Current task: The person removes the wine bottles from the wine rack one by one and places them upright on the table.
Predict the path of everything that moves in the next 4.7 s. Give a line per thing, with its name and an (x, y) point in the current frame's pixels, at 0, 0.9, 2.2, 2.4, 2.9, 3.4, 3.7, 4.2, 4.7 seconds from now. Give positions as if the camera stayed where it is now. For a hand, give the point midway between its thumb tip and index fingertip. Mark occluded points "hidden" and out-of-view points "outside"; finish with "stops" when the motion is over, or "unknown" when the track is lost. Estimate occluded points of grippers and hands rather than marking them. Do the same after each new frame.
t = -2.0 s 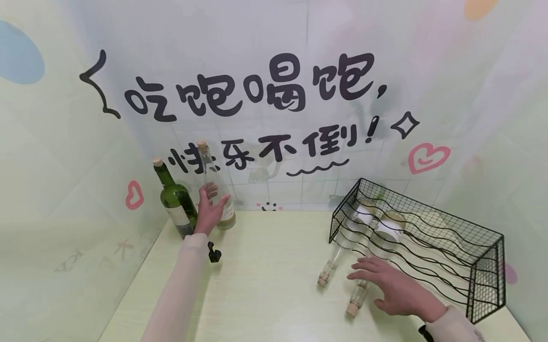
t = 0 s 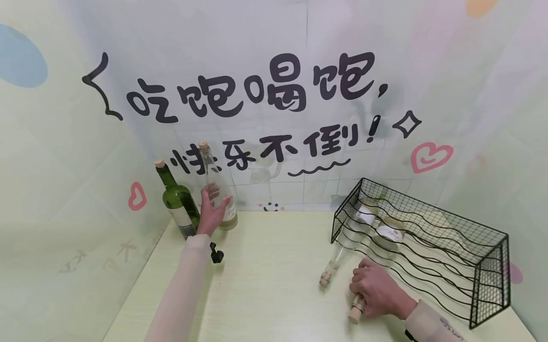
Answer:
clear corked glass wine bottle: (380, 257) (378, 268) (369, 285) (369, 289) (377, 288) (384, 285) (388, 282) (392, 266) (383, 259)
right hand: (358, 297) (354, 313) (343, 334) (340, 339) (353, 340) (381, 315) (394, 297) (403, 269) (403, 248)

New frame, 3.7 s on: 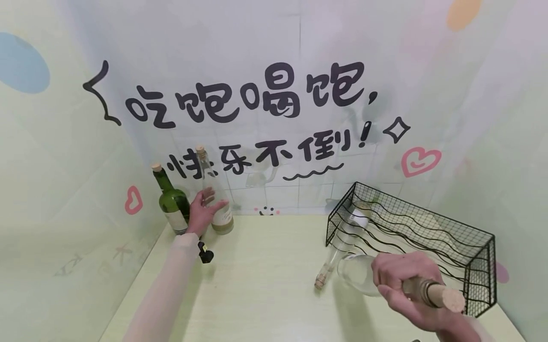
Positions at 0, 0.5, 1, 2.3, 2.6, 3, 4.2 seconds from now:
clear corked glass wine bottle: (377, 277) (381, 263) (373, 257) (356, 236) (347, 237) (332, 242) (304, 252)
left hand: (211, 193) (211, 193) (203, 191) (218, 208) (236, 214) (258, 221) (304, 247)
right hand: (382, 291) (390, 265) (391, 245) (375, 209) (363, 207) (343, 206) (296, 224)

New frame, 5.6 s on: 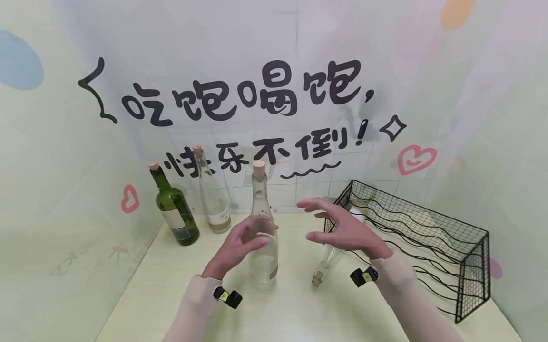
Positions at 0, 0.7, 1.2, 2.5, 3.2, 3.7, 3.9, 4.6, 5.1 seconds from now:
clear corked glass wine bottle: (263, 233) (242, 225) (226, 219) (189, 217) (178, 223) stops
left hand: (263, 228) (241, 221) (226, 218) (184, 210) (173, 217) stops
right hand: (294, 220) (335, 229) (361, 239) (389, 262) stops

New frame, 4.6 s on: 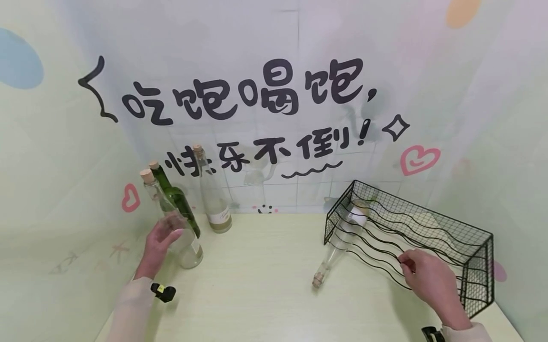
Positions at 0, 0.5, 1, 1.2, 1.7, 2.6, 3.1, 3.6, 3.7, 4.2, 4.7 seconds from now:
right hand: (392, 264) (392, 262) (389, 258) (385, 253) (364, 248) (328, 254) (316, 260) (315, 267) (317, 269) stops

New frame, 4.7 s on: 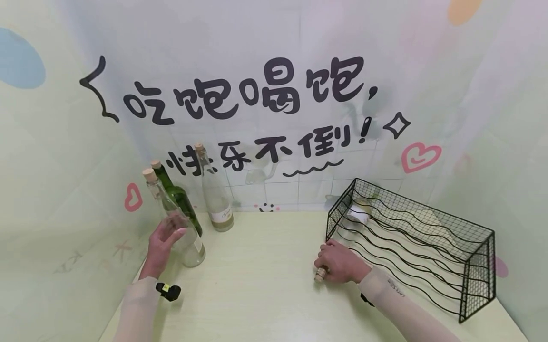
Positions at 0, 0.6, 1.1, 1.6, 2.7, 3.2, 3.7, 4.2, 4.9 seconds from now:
clear corked glass wine bottle: (347, 234) (345, 236) (344, 239) (342, 246) (338, 259) (339, 258) (344, 253) (355, 250) (354, 252)
left hand: (174, 220) (173, 220) (175, 220) (174, 220) (174, 220) (174, 221) (174, 222) (158, 218) (163, 231)
right hand: (318, 271) (317, 271) (321, 271) (319, 277) (315, 293) (322, 282) (339, 260) (351, 246) (362, 232)

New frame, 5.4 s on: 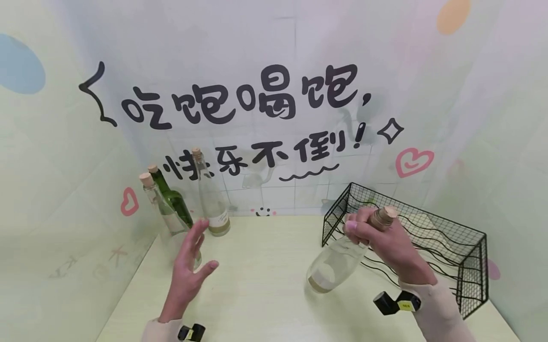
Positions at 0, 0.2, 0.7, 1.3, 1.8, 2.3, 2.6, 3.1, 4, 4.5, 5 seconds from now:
clear corked glass wine bottle: (344, 256) (339, 256) (327, 260) (313, 267) (307, 277) (304, 276) (295, 270) (275, 253) (240, 212) (225, 208) (220, 212)
left hand: (204, 242) (223, 242) (263, 250) (299, 275) (303, 287) (300, 283) (293, 278) (273, 262) (238, 222) (225, 214) (220, 216)
right hand: (348, 231) (343, 231) (327, 232) (307, 238) (297, 248) (285, 242) (285, 236) (316, 238) (373, 255) (386, 263) (387, 264)

